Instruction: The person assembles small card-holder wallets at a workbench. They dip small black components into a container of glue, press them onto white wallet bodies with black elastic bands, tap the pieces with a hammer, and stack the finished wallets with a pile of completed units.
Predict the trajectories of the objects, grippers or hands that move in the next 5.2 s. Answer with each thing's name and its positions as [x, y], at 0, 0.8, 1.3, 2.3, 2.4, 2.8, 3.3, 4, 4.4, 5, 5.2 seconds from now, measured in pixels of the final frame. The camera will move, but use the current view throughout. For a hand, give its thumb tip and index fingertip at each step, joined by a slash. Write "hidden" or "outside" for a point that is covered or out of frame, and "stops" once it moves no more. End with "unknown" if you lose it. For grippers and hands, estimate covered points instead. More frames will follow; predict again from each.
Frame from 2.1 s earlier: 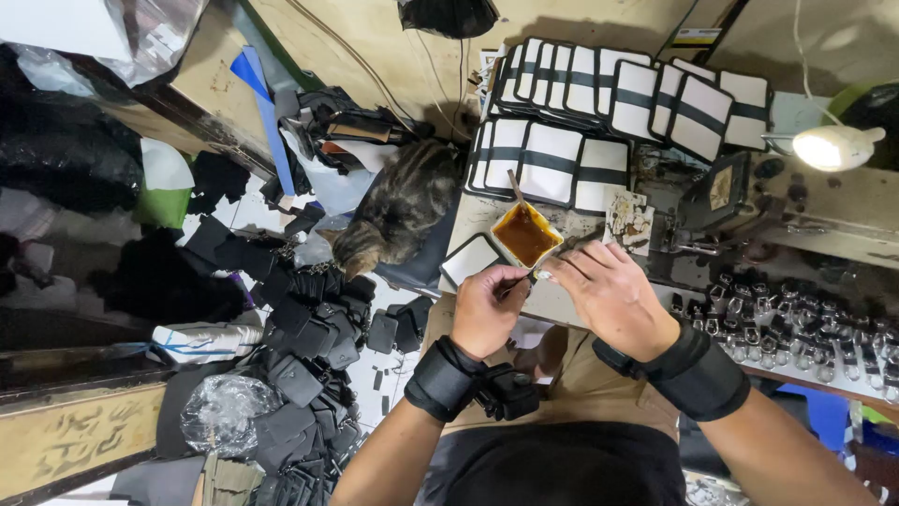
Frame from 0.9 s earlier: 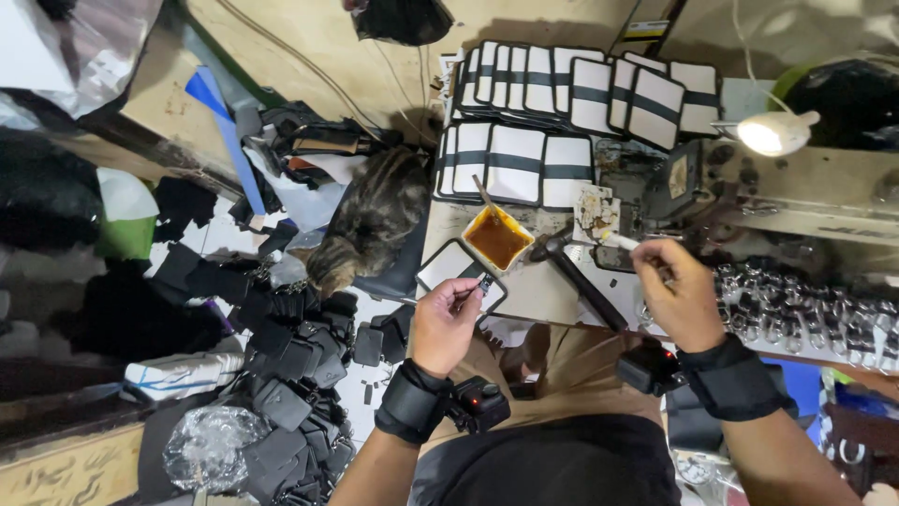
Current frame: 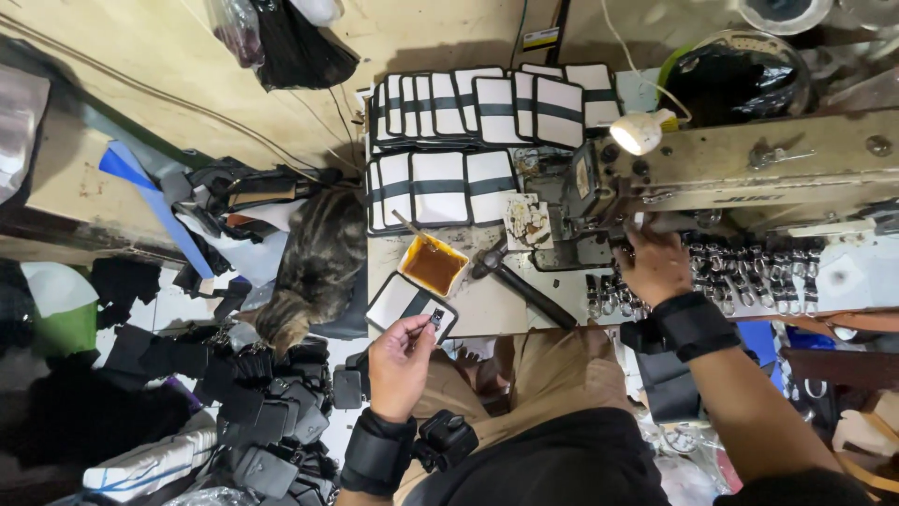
stained white card lid: [528, 224] [528, 224] [528, 224] [540, 214] [539, 210] [498, 230] [431, 257] [421, 261] stops
metal clasp with black tab: [435, 318] [437, 319] [437, 318] [435, 317] [433, 318] [426, 318] [410, 324] [394, 324] [369, 324] [375, 322] [377, 321]
left hand: [431, 328]/[430, 317] [432, 330]/[432, 318] [432, 328]/[432, 317] [432, 327]/[431, 317] [429, 327]/[430, 317] [421, 328]/[421, 318] [410, 332]/[408, 323] [391, 332]/[390, 323] [368, 335]/[366, 326] [375, 331]/[374, 322] [376, 330]/[375, 321]
right hand: [619, 252]/[627, 229] [623, 240]/[631, 216] [591, 272]/[603, 257] [520, 265]/[524, 234] [533, 257]/[533, 228] [535, 235]/[525, 221] [462, 283]/[463, 289] [443, 302]/[430, 259] [453, 292]/[431, 251] [436, 288]/[413, 253] [437, 283]/[412, 253]

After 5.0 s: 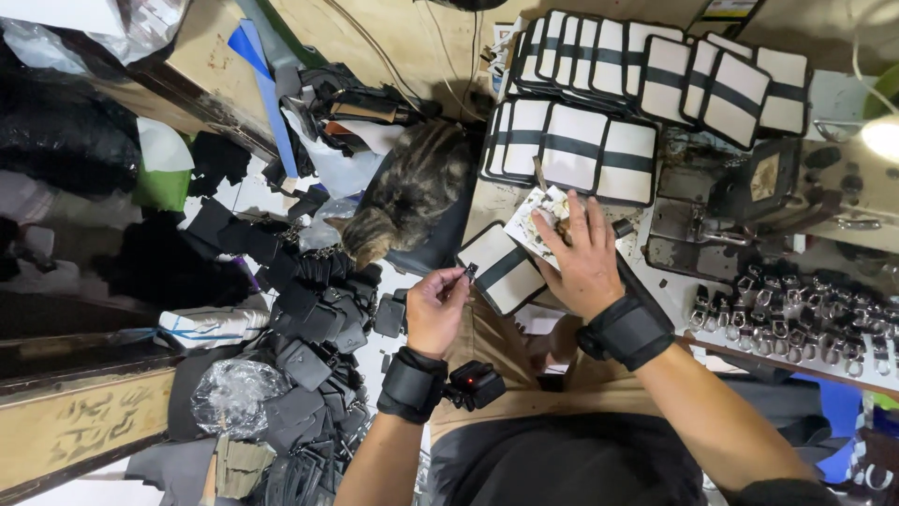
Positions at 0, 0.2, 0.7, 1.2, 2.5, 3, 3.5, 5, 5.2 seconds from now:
square tub of amber glue: hidden hidden hidden [736, 303] outside hidden hidden hidden hidden
stained white card lid: [544, 221] [544, 220] [549, 221] [702, 289] outside outside hidden hidden hidden
metal clasp with black tab: [469, 271] [472, 271] [486, 275] [496, 270] [529, 291] [568, 301] [596, 287] hidden hidden
left hand: [467, 279]/[466, 270] [470, 280]/[469, 270] [482, 283]/[481, 272] [491, 281]/[489, 268] [524, 304]/[519, 286] [565, 310]/[562, 296] [593, 297]/[589, 284] [495, 302]/[491, 280] [507, 317]/[499, 283]
right hand: [540, 256]/[535, 214] [542, 252]/[533, 214] [550, 258]/[542, 213] [681, 325]/[714, 290] outside outside [660, 337]/[657, 316] [728, 284]/[736, 283] [763, 294]/[766, 289]

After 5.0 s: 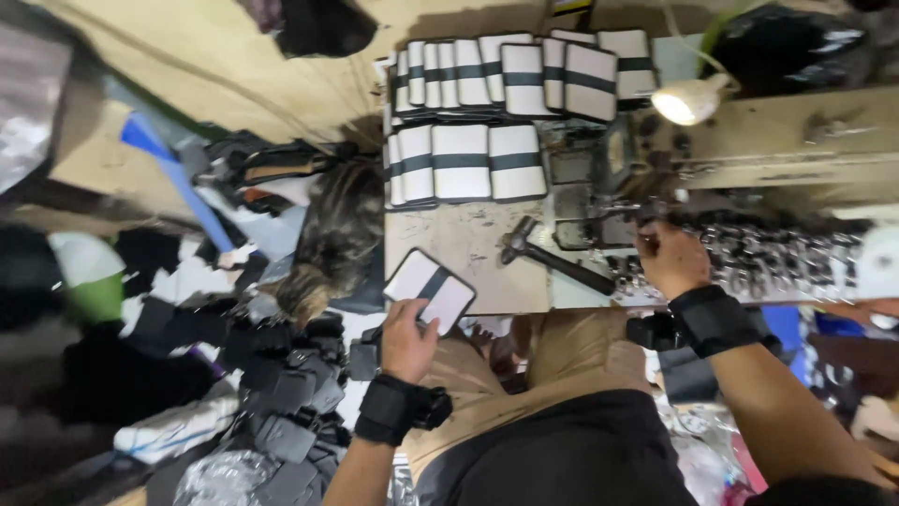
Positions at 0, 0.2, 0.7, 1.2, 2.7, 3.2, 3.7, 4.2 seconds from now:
white wallet panel with black band and black back: [430, 290] [427, 288] [445, 290] [449, 297] [449, 309] stops
metal clasp with black tab: hidden hidden hidden hidden hidden [565, 253] [494, 275] [482, 280]
left hand: [436, 321]/[425, 301] [450, 331]/[433, 302] [453, 340]/[456, 307] [464, 349]/[462, 314] [471, 353]/[464, 311] [473, 344]/[458, 301] [449, 314]/[460, 297] [445, 318]/[461, 297]
right hand: [636, 240]/[645, 237] [668, 240]/[671, 234] [641, 238]/[659, 238] [637, 232]/[670, 247] [632, 240]/[641, 228] [569, 258]/[564, 251] [496, 280]/[488, 269] [487, 280]/[482, 271]

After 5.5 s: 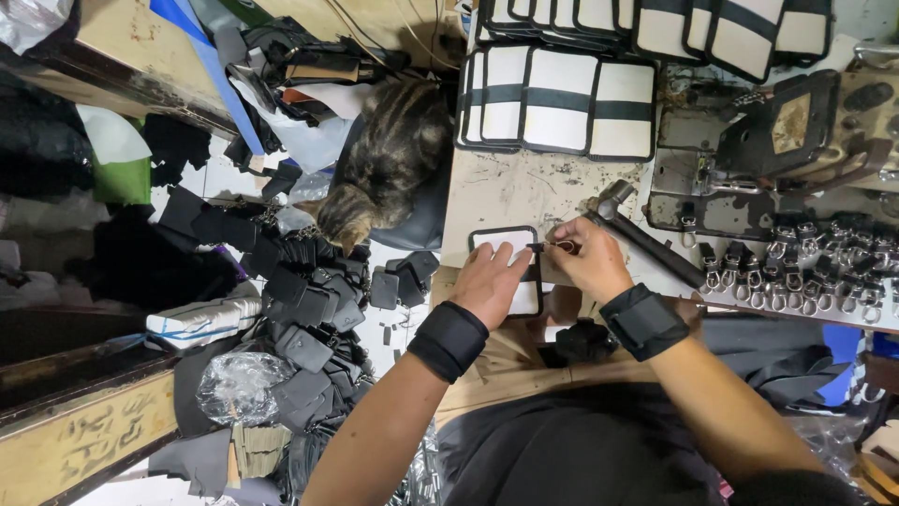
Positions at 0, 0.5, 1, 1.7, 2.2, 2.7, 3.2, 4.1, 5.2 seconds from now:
white wallet panel with black band and black back: [507, 271] [508, 271] [506, 273] [519, 256] [494, 233] [495, 233] [496, 231] stops
black-handled hammer: [642, 240] [642, 240] [642, 240] [642, 240] [642, 240] [642, 240] [642, 240] [642, 240] [628, 225]
metal clasp with black tab: [548, 247] [549, 247] [546, 247] [572, 243] [543, 252] [542, 252] [543, 251] [547, 251] [553, 246]
left hand: [503, 280]/[527, 254] [500, 284]/[528, 255] [512, 283]/[530, 256] [516, 264]/[519, 253] [505, 282]/[512, 264] [508, 288]/[524, 260] [508, 286]/[527, 259] [508, 288]/[529, 258] [518, 280]/[530, 248]
right hand: [549, 251]/[555, 237] [544, 249]/[546, 237] [540, 250]/[542, 240] [571, 258]/[566, 243] [553, 274]/[545, 249] [551, 268]/[542, 249] [548, 273]/[541, 250] [559, 268]/[553, 246] [630, 238]/[640, 215]

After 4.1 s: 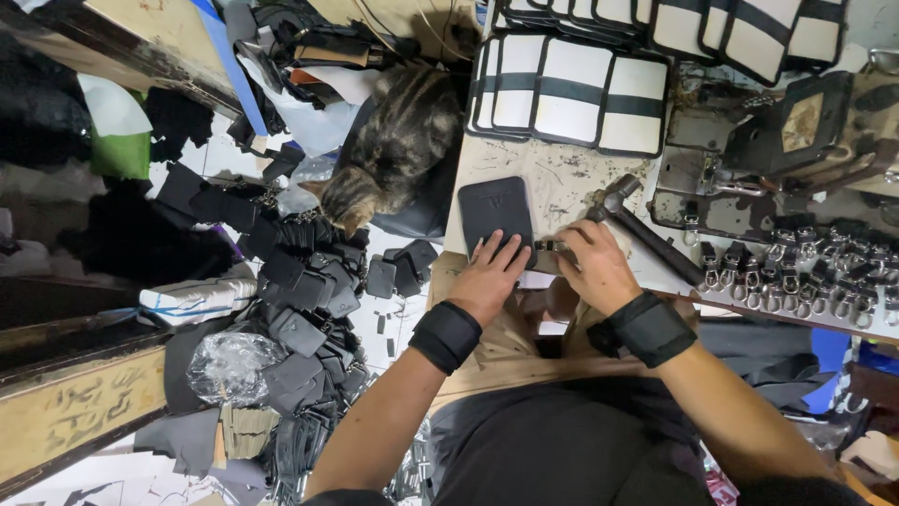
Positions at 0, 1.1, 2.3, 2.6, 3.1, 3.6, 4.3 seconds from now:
white wallet panel with black band and black back: [496, 221] [501, 219] [507, 216] [507, 215] [502, 222] [375, 288] hidden
black-handled hammer: [645, 233] [631, 220] [559, 264] [559, 262] [584, 228] [609, 226] [650, 220]
left hand: [506, 281]/[530, 251] [517, 274]/[530, 242] [512, 259]/[521, 234] [512, 256]/[519, 233] [500, 261]/[509, 243] [364, 328]/[378, 293] [482, 246]/[477, 208]
right hand: [559, 262]/[555, 239] [631, 235]/[643, 213] [555, 277]/[571, 252] [561, 278]/[571, 253] [580, 240]/[599, 237] [606, 232]/[627, 233] [646, 241]/[662, 226]

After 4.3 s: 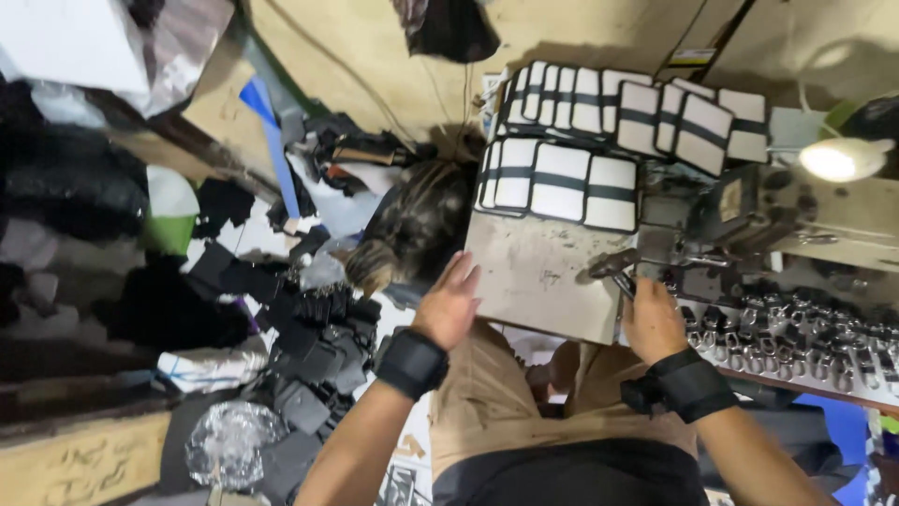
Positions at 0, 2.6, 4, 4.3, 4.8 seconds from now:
white wallet panel with black band and black back: hidden [509, 230] [522, 289] [530, 286] [522, 303]
metal clasp with black tab: hidden hidden hidden [680, 271] [644, 275]
left hand: [481, 300]/[478, 268] [491, 262]/[491, 244] [507, 318]/[497, 300] [510, 310]/[505, 288] [525, 275]/[526, 262]
right hand: [626, 305]/[639, 292] [769, 271]/[771, 284] [663, 289]/[672, 276] [680, 281]/[689, 268] [656, 278]/[646, 274]

